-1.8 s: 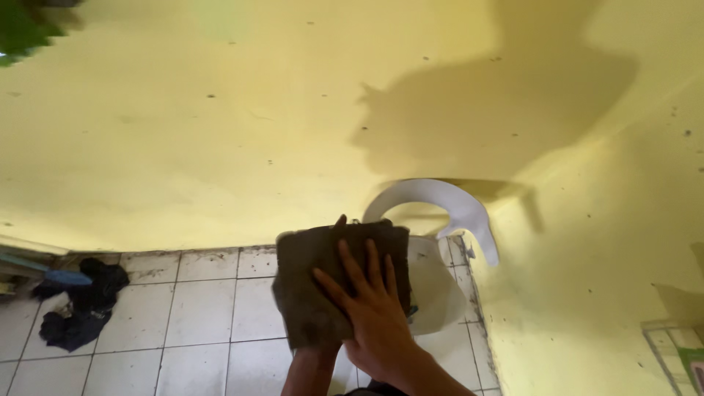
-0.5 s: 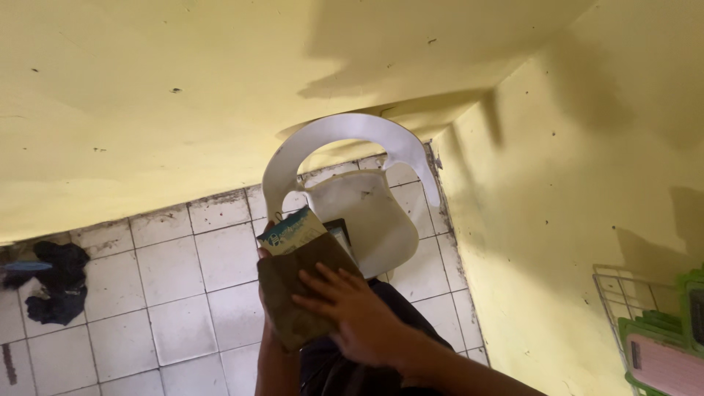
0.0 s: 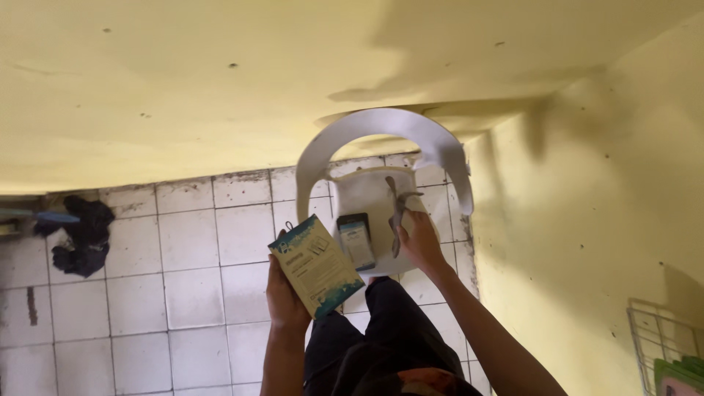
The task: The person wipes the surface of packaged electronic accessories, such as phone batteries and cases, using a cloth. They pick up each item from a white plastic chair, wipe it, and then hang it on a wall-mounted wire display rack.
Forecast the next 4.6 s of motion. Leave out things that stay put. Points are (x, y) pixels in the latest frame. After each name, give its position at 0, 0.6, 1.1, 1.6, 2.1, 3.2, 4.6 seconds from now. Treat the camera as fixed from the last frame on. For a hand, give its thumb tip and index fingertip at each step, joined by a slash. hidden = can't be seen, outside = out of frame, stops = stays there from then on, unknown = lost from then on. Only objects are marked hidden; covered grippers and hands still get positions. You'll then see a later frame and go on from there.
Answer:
blue and white Life Future battery box: (316, 267) (199, 309) outside outside outside hidden hidden
left hand: (272, 256)/(293, 234) (161, 322)/(168, 281) outside outside outside unknown
right hand: (398, 224)/(407, 210) (196, 331)/(196, 289) (9, 385)/outside outside outside unknown

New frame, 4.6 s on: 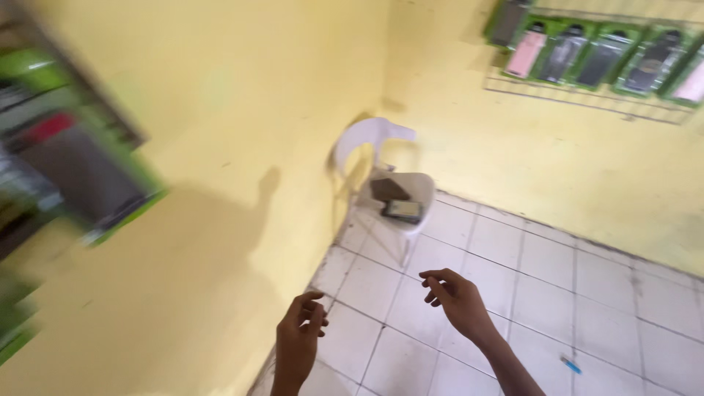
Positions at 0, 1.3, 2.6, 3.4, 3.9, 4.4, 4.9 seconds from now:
dark brown cloth: (388, 189) (388, 189) (393, 153) (412, 129) (412, 128) (416, 88) (414, 101)
clear Vivo battery pack: (404, 209) (404, 209) (405, 190) (381, 151) (407, 128) (422, 129) (423, 156)
left hand: (320, 308)/(322, 297) (402, 206)/(392, 212) (411, 187)/(396, 198) (406, 158)/(393, 150) (411, 133)/(391, 133) (424, 150)/(411, 124) (415, 161)/(407, 144)
right hand: (430, 283)/(422, 277) (411, 192)/(409, 192) (397, 156)/(392, 155) (436, 144)/(415, 139) (431, 132)/(409, 134) (427, 84)/(408, 95) (434, 112)/(408, 113)

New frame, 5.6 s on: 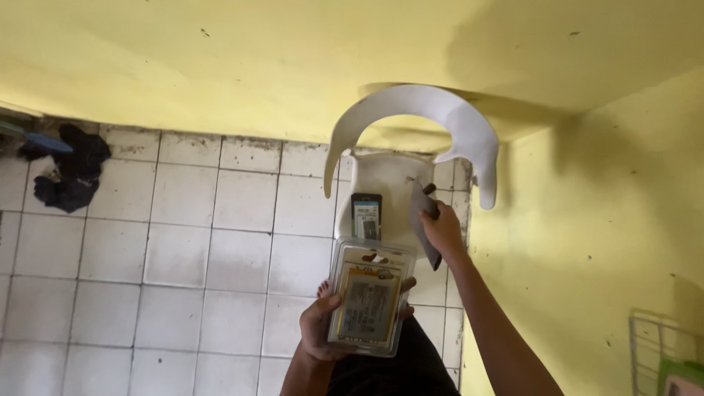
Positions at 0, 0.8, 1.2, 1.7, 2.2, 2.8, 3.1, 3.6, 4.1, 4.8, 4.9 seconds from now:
dark brown cloth: (425, 220) (408, 223) stops
clear Vivo battery pack: (370, 298) (298, 262) (161, 312) outside outside outside outside outside outside hidden hidden
left hand: (334, 296)/(376, 262) (340, 294)/(247, 251) (100, 371)/(107, 345) outside outside outside outside outside unknown
right hand: (421, 213)/(431, 203) (317, 244)/(302, 232) (130, 292)/(133, 279) outside outside outside outside unknown

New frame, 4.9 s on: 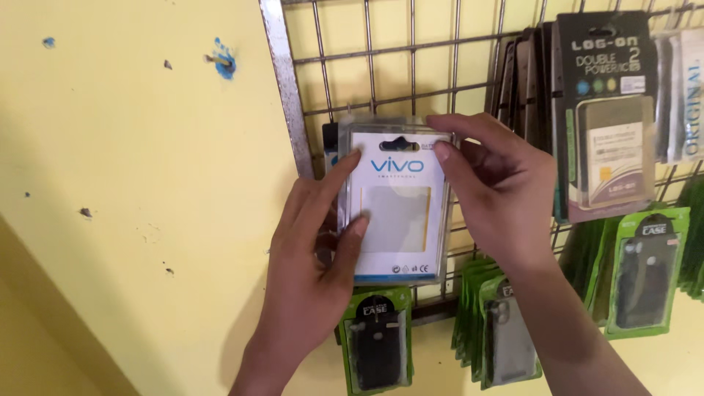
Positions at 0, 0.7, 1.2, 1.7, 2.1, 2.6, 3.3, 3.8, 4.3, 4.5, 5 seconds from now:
clear Vivo battery pack: (396, 204) (381, 202) (371, 178) (376, 166) (355, 189) hidden hidden hidden hidden hidden hidden
left hand: (363, 220)/(359, 151) (380, 229)/(363, 176) (375, 187)/(319, 121) (375, 205)/(316, 147) outside/(381, 349) outside outside outside outside outside outside
right hand: (442, 155)/(437, 129) (418, 193)/(415, 136) (392, 164)/(384, 126) (390, 168)/(388, 126) (475, 394)/(466, 367) outside outside outside outside outside outside

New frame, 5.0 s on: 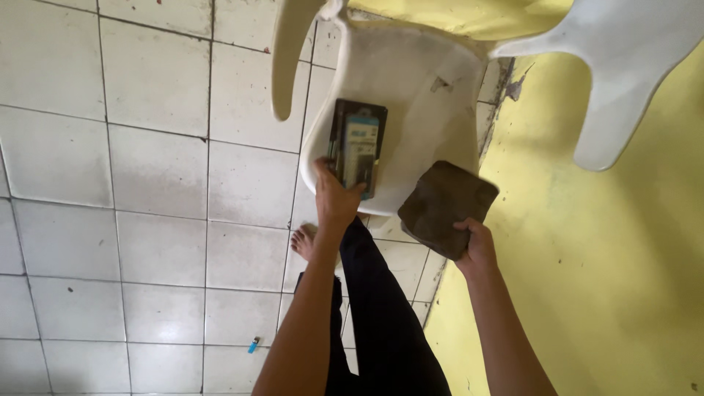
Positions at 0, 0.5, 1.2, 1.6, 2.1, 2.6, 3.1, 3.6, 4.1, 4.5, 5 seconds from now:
dark brown cloth: (445, 207) (424, 216) (486, 352) (451, 246) (449, 245) (439, 248) (510, 282) hidden hidden hidden hidden
blue ASUS battery pack: (359, 151) (392, 160) (415, 276) (390, 192) (371, 149) (376, 165) (394, 284) hidden hidden hidden hidden
black Log-On battery pack: hidden (333, 162) (333, 162) (333, 162) (276, 149) (288, 144) stops
black Log-On battery pack: hidden (411, 121) (425, 180) (411, 139) (388, 113) (400, 155) stops
left hand: (363, 188)/(331, 163) (375, 186)/(361, 165) (414, 324)/(391, 247) (369, 207)/(347, 187) (375, 174)/(338, 150) (379, 191)/(354, 162) (413, 307)/(406, 273) unknown
right hand: (458, 225)/(452, 207) (441, 231)/(438, 209) (424, 329)/(477, 256) (458, 248)/(460, 237) (457, 253)/(455, 248) (450, 254)/(448, 251) (517, 302)/(506, 275) unknown

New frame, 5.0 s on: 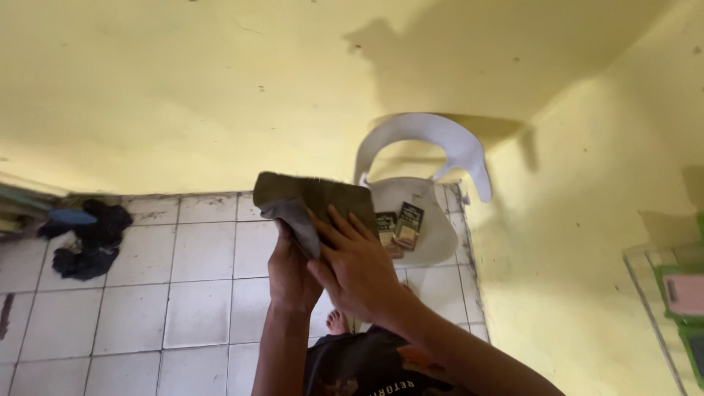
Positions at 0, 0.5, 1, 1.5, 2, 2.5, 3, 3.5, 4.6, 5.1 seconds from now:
dark brown cloth: (313, 209) (294, 242) (427, 205) (390, 221) stops
blue ASUS battery pack: (307, 220) (274, 216) (318, 277) (336, 265) (220, 238) (9, 204) outside outside outside outside
left hand: (280, 229)/(306, 206) (234, 220)/(276, 194) (289, 244)/(323, 241) (325, 251)/(316, 234) (202, 238)/(190, 225) outside unknown
right hand: (306, 272)/(305, 235) (327, 280)/(323, 265) (417, 222)/(425, 221) (369, 262)/(356, 268) (229, 222)/(229, 221) outside outside unknown

